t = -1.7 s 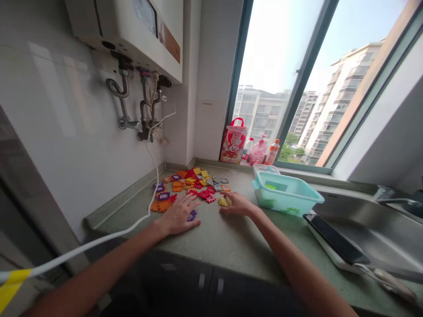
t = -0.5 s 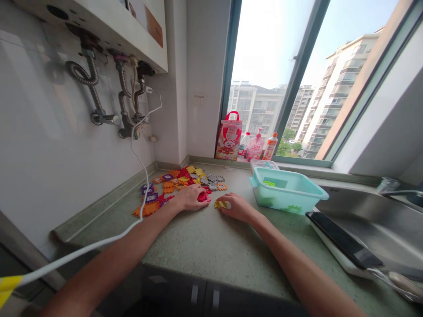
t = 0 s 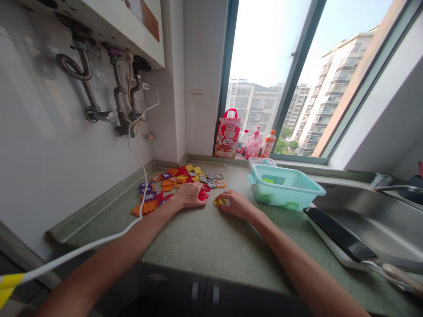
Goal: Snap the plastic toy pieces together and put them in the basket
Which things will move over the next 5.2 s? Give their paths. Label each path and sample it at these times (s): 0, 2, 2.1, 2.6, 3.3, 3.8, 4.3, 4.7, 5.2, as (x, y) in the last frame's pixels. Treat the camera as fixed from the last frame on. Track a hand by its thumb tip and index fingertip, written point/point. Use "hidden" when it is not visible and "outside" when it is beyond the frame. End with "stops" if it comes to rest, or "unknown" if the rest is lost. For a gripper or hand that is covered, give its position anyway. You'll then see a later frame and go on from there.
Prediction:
yellow toy piece: (218, 202) (216, 204) (217, 203) (221, 201) (219, 197) (208, 199) (209, 201) (219, 197) (210, 200)
purple toy piece: (199, 199) (199, 199) (199, 199) (199, 199) (203, 198) (206, 204) (205, 206) (216, 202) (210, 205)
purple toy piece: (145, 188) (145, 188) (145, 188) (145, 188) (145, 188) (148, 188) (150, 188) (183, 186) (205, 208)
left hand: (207, 199)/(202, 192) (151, 183)/(156, 179) (160, 185)/(165, 182) (195, 195)/(199, 197) (198, 202)/(202, 196) (177, 183)/(175, 183) (157, 190)/(149, 186) (186, 190)/(184, 182) (203, 216)/(207, 196)
right hand: (220, 205)/(216, 201) (219, 206)/(215, 203) (219, 206)/(215, 202) (220, 204)/(218, 199) (219, 200)/(216, 195) (208, 203)/(208, 200) (210, 208)/(208, 202) (219, 205)/(217, 199) (213, 207)/(209, 200)

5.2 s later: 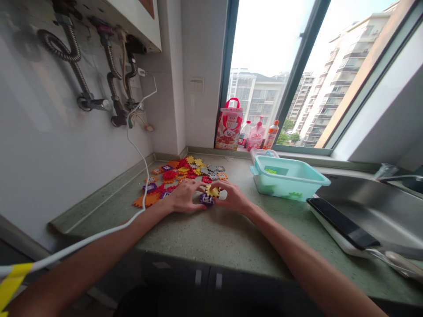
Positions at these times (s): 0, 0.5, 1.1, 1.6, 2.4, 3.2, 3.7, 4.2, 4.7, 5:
yellow toy piece: (212, 191) (207, 197) (216, 191) (223, 183) (212, 195) (226, 186) (213, 185) stops
purple toy piece: (212, 197) (205, 201) (213, 195) (220, 187) (210, 200) (213, 197) (213, 196) (216, 197) stops
purple toy piece: (150, 188) (149, 188) (152, 187) (212, 199) hidden hidden hidden hidden hidden hidden
purple toy piece: (168, 199) (168, 199) (168, 199) (168, 199) (168, 199) (175, 201) (199, 205) (203, 204) stops
purple toy piece: (176, 200) (176, 200) (176, 200) (176, 199) (177, 198) (180, 198) (189, 198) (197, 198) (197, 195) (197, 195)
left hand: (205, 207)/(208, 188) (151, 187)/(149, 183) (165, 190)/(166, 181) (204, 196)/(207, 184) (174, 203)/(174, 192) (181, 207)/(179, 196) (206, 208)/(204, 199) (197, 191)/(204, 194) (190, 189)/(194, 189) (194, 193)/(193, 189)
right hand: (215, 199)/(211, 191) (211, 204)/(205, 197) (216, 198)/(214, 190) (223, 190)/(221, 183) (213, 204)/(211, 195) (224, 189)/(224, 187) (215, 202)/(213, 194) (217, 204)/(214, 194) stops

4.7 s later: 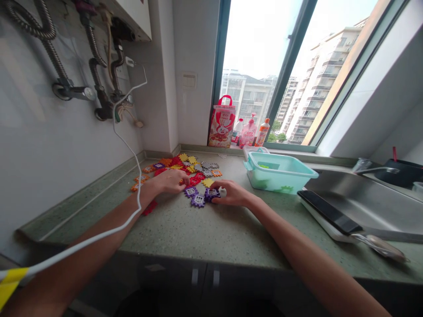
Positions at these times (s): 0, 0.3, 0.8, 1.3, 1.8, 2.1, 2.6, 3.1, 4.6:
purple toy piece: (211, 194) (212, 194) (208, 188) (206, 196) (273, 150) (285, 151) hidden hidden hidden
purple toy piece: (191, 192) (191, 192) (195, 196) (195, 194) (196, 192) (196, 192) (196, 192) (201, 193) (273, 153)
left hand: (184, 187)/(188, 187) (188, 190)/(187, 186) (193, 195)/(184, 186) (193, 193)/(183, 185) (193, 191)/(184, 184) (195, 190)/(185, 184) (192, 182)/(183, 184) (184, 173)/(182, 173) unknown
right hand: (213, 200)/(210, 191) (214, 202)/(209, 192) (208, 197)/(207, 187) (202, 212)/(199, 198) (267, 155)/(271, 150) (279, 154)/(286, 150) (268, 156)/(270, 152) (205, 198)/(200, 193) (273, 155)/(273, 151)

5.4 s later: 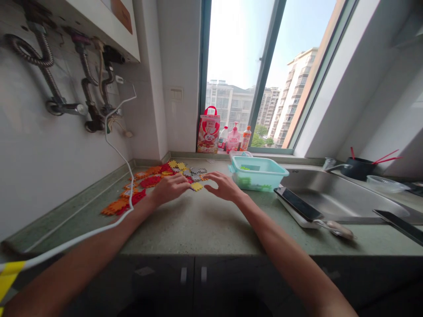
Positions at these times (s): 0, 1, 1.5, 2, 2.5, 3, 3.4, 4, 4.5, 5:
yellow toy piece: (196, 186) (196, 186) (196, 186) (196, 186) (196, 186) (196, 186) (196, 186) (196, 186) (202, 192) (207, 188)
right hand: (207, 186)/(203, 179) (244, 160)/(247, 154) (227, 169)/(224, 156) (214, 182)/(207, 168) (208, 191)/(204, 176) (210, 192)/(206, 181) (205, 193)/(201, 182) (207, 194)/(199, 188) (205, 198)/(206, 194) (212, 193)/(205, 190)

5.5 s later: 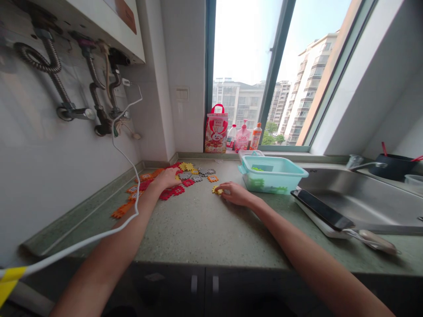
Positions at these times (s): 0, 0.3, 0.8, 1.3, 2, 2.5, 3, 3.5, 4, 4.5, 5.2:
yellow toy piece: (217, 190) (217, 190) (224, 177) (214, 194) (204, 195) (228, 167) (262, 152) hidden hidden hidden hidden
yellow toy piece: hidden (177, 175) (211, 192) (206, 194) hidden hidden hidden hidden hidden hidden hidden
yellow toy piece: hidden hidden hidden hidden hidden hidden (174, 165) (210, 191) (208, 194) (209, 192) (219, 191)
left hand: (179, 181)/(179, 173) (177, 180)/(176, 168) (207, 195)/(212, 178) (209, 199)/(214, 179) (174, 176)/(170, 173) (175, 174)/(166, 176) (175, 163)/(171, 167) (214, 183)/(207, 188) (190, 168)/(191, 166) unknown
right hand: (223, 194)/(214, 192) (221, 194)/(215, 193) (224, 181)/(223, 174) (216, 199)/(214, 194) (208, 200)/(202, 193) (230, 174)/(227, 166) (261, 156)/(265, 149) (245, 164)/(243, 161) (209, 198)/(205, 194) (211, 196)/(207, 193) (220, 195)/(217, 192)

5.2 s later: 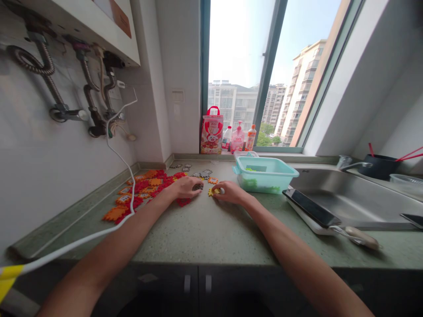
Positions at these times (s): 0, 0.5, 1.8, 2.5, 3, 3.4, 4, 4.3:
yellow toy piece: (213, 191) (218, 186) (209, 191) (212, 183) (214, 175) (213, 179) (212, 192) (216, 182)
yellow toy piece: hidden hidden (177, 180) (179, 177) (210, 193) (209, 187) (209, 189) hidden
left hand: (200, 190)/(203, 185) (206, 190)/(202, 187) (177, 186)/(176, 178) (182, 180)/(179, 177) (214, 196)/(210, 179) (212, 199)/(209, 187) (204, 203)/(208, 189) (205, 199)/(209, 190)
right hand: (215, 195)/(212, 192) (215, 190)/(214, 186) (212, 197)/(209, 191) (213, 188)/(212, 182) (215, 181)/(215, 174) (215, 185)/(213, 179) (214, 199)/(213, 192) (216, 187)/(217, 181)

